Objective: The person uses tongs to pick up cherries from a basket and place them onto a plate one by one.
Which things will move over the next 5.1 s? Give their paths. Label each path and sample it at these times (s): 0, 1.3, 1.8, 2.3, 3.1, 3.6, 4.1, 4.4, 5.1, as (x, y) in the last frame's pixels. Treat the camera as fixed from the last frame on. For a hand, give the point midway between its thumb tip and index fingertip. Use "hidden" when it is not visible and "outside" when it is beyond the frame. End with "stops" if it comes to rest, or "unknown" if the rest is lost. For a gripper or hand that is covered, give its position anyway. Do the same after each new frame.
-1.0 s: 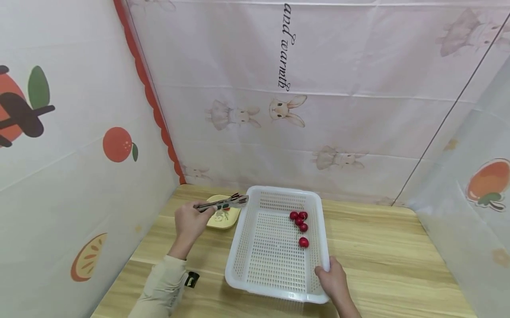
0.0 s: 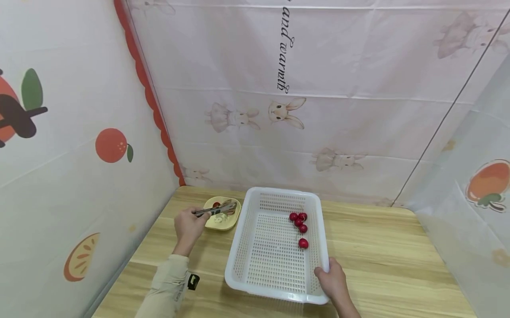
metal tongs: (215, 209) (226, 202) (241, 203) (254, 204) (267, 211) (276, 215) (281, 216) (284, 217) (284, 213)
left hand: (204, 212) (213, 207) (229, 206) (241, 204) (256, 210) (262, 212) (267, 214) (272, 216) (268, 212)

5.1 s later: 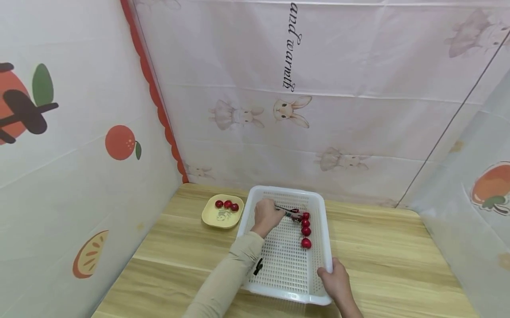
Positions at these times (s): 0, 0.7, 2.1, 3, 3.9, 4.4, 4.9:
metal tongs: (288, 213) (282, 212) (249, 210) (218, 204) (203, 214) stops
red cherry: (296, 215) (292, 215) (266, 208) (238, 196) (219, 203) (213, 207) hidden
left hand: (272, 211) (267, 211) (236, 213) (206, 207) (192, 220) stops

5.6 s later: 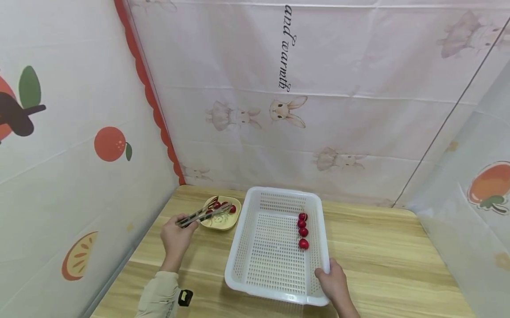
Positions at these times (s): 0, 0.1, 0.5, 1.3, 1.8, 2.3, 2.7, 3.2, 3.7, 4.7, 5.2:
metal tongs: (205, 213) (206, 213) (210, 212) (228, 207) (240, 207) (255, 208) (263, 211) (274, 212) (284, 215) (288, 219) (289, 210)
red cherry: (301, 223) (301, 223) (301, 223) (301, 223) (301, 223) (301, 223) (301, 223) (301, 223) (301, 223) (298, 222) (299, 211)
left hand: (190, 218) (191, 218) (197, 216) (214, 210) (228, 210) (241, 210) (250, 209) (262, 210) (272, 210) (278, 217) (280, 209)

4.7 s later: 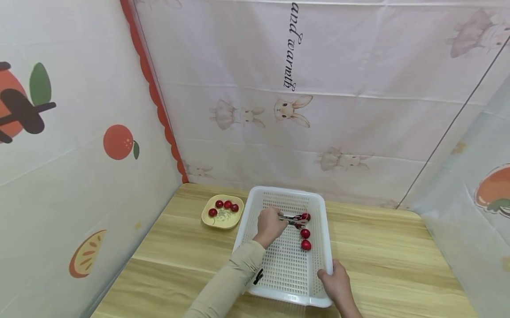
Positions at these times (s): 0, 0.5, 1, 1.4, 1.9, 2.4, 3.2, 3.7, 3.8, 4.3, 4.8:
metal tongs: (292, 219) (293, 211) (290, 212) (282, 213) (272, 213) (256, 216) (229, 210) (216, 207) (213, 207) (207, 211) (206, 213)
red cherry: (301, 223) (302, 212) (301, 213) (295, 212) (288, 211) (272, 213) (248, 203) (234, 198) (232, 198) (223, 202) (223, 208)
left hand: (282, 218) (283, 210) (279, 210) (271, 213) (259, 214) (242, 219) (216, 214) (203, 211) (201, 211) (196, 215) (196, 216)

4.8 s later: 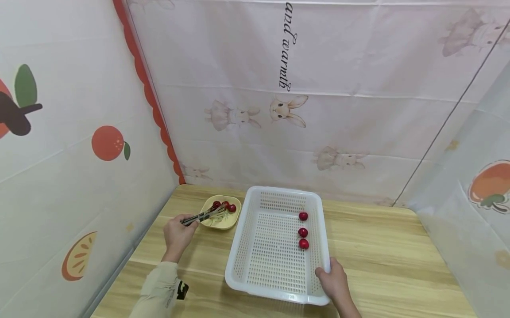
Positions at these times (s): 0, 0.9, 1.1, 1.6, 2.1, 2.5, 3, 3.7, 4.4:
metal tongs: (203, 216) (205, 212) (207, 211) (216, 208) (229, 203) (239, 201) (254, 200) (274, 208) (284, 210)
left hand: (193, 219) (193, 216) (195, 214) (204, 211) (215, 207) (226, 205) (242, 202) (263, 207) (274, 208)

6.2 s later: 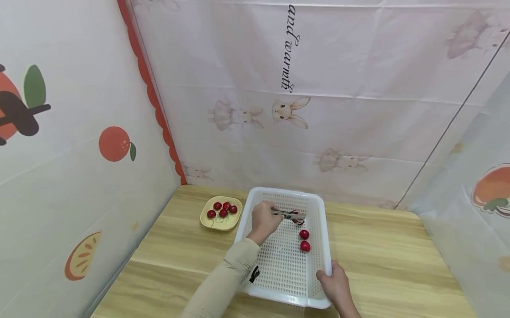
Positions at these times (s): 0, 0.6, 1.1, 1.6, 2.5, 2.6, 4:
metal tongs: (288, 215) (287, 218) (292, 218) (290, 217) (276, 213) (274, 213) (239, 214)
red cherry: (300, 220) (305, 225) (305, 219) (302, 217) (290, 212) (288, 212) (260, 203)
left hand: (275, 213) (276, 214) (281, 216) (280, 214) (266, 212) (264, 213) (226, 219)

